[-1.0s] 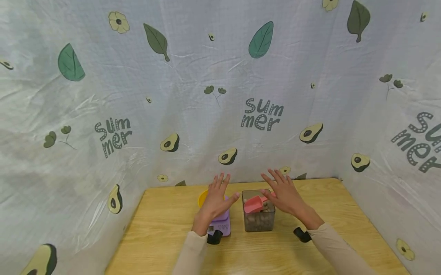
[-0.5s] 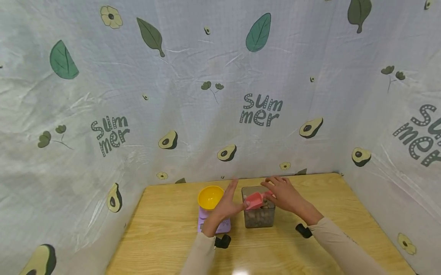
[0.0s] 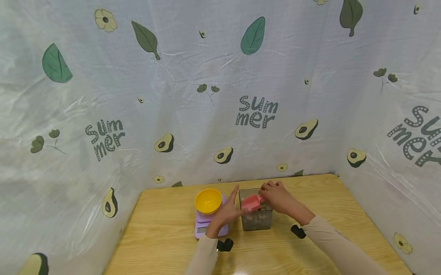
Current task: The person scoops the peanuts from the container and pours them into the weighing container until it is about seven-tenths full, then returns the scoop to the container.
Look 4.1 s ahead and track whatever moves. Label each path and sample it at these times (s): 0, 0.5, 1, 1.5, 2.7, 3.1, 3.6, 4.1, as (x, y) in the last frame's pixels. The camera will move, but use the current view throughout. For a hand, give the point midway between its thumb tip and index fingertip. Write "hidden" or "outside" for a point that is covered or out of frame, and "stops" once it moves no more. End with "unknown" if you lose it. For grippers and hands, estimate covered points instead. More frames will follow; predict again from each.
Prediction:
pink plastic scoop: (252, 202) (254, 200) (259, 198) (261, 197) (257, 198) (258, 201) (258, 204) (255, 201)
right hand: (257, 199) (261, 196) (265, 192) (263, 191) (258, 191) (259, 196) (260, 201) (257, 199)

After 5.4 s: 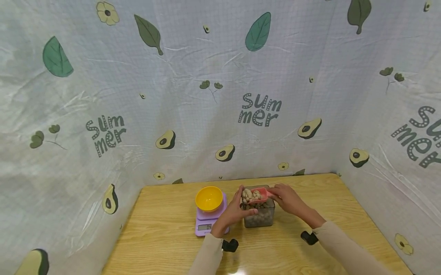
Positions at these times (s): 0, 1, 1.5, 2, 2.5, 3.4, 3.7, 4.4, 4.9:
pink plastic scoop: (258, 196) (255, 183) (240, 181) (226, 184) (219, 193) (225, 186) (235, 182) (258, 188) (262, 196)
left hand: (246, 197) (237, 189) (212, 186) (203, 197) (203, 200) (198, 195) (202, 190) (233, 192) (246, 196)
right hand: (264, 194) (262, 183) (246, 180) (231, 184) (223, 190) (232, 185) (242, 182) (266, 190) (269, 193)

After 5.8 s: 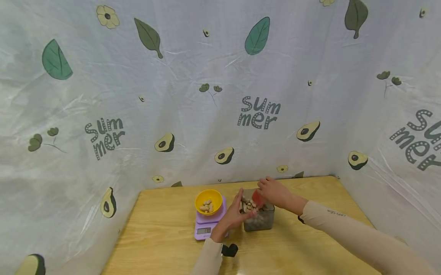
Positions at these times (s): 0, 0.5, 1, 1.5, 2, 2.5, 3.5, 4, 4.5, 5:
pink plastic scoop: (258, 199) (256, 199) (255, 202) (253, 204) (253, 202) (254, 201) (256, 197) (259, 191) (248, 184) (228, 185)
left hand: (246, 199) (246, 198) (245, 198) (245, 199) (246, 199) (245, 198) (244, 199) (241, 196) (220, 189) (203, 195)
right hand: (259, 194) (257, 194) (259, 197) (255, 201) (256, 199) (257, 198) (263, 196) (267, 191) (256, 183) (235, 184)

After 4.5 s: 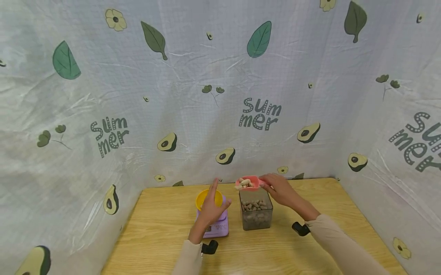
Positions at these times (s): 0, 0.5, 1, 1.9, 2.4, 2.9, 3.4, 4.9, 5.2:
pink plastic scoop: (249, 183) (229, 185) (222, 190) (225, 186) (240, 187) (256, 191) (260, 198) (261, 203) (261, 204)
left hand: (221, 188) (204, 194) (203, 201) (202, 201) (204, 190) (224, 189) (243, 197) stops
right hand: (256, 183) (236, 183) (226, 187) (231, 185) (247, 187) (264, 190) (266, 195) (261, 198) (260, 200)

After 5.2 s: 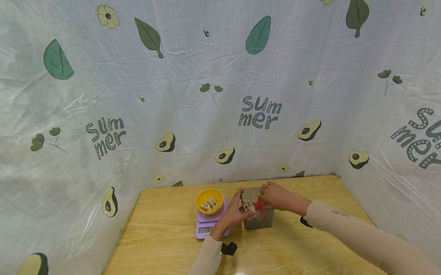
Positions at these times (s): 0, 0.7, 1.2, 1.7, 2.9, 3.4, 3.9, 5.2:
pink plastic scoop: (262, 203) (261, 204) (256, 203) (257, 203) (253, 198) (253, 196) (255, 195) (248, 180)
right hand: (261, 200) (261, 202) (258, 199) (258, 199) (256, 196) (257, 193) (261, 193) (255, 180)

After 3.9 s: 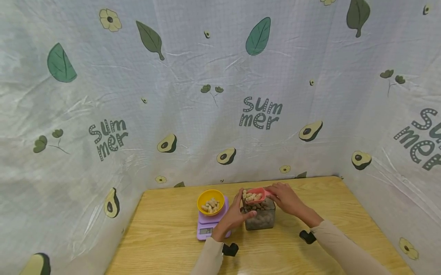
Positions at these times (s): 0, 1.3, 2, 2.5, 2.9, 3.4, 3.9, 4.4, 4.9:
pink plastic scoop: (256, 196) (249, 181) (227, 187) (222, 193) (219, 193) (222, 188) (240, 182) (257, 189) (263, 198)
left hand: (246, 199) (225, 187) (203, 197) (203, 203) (203, 203) (201, 202) (206, 194) (227, 191) (245, 196)
right hand: (262, 194) (255, 181) (233, 186) (225, 190) (221, 187) (228, 185) (246, 183) (264, 189) (270, 196)

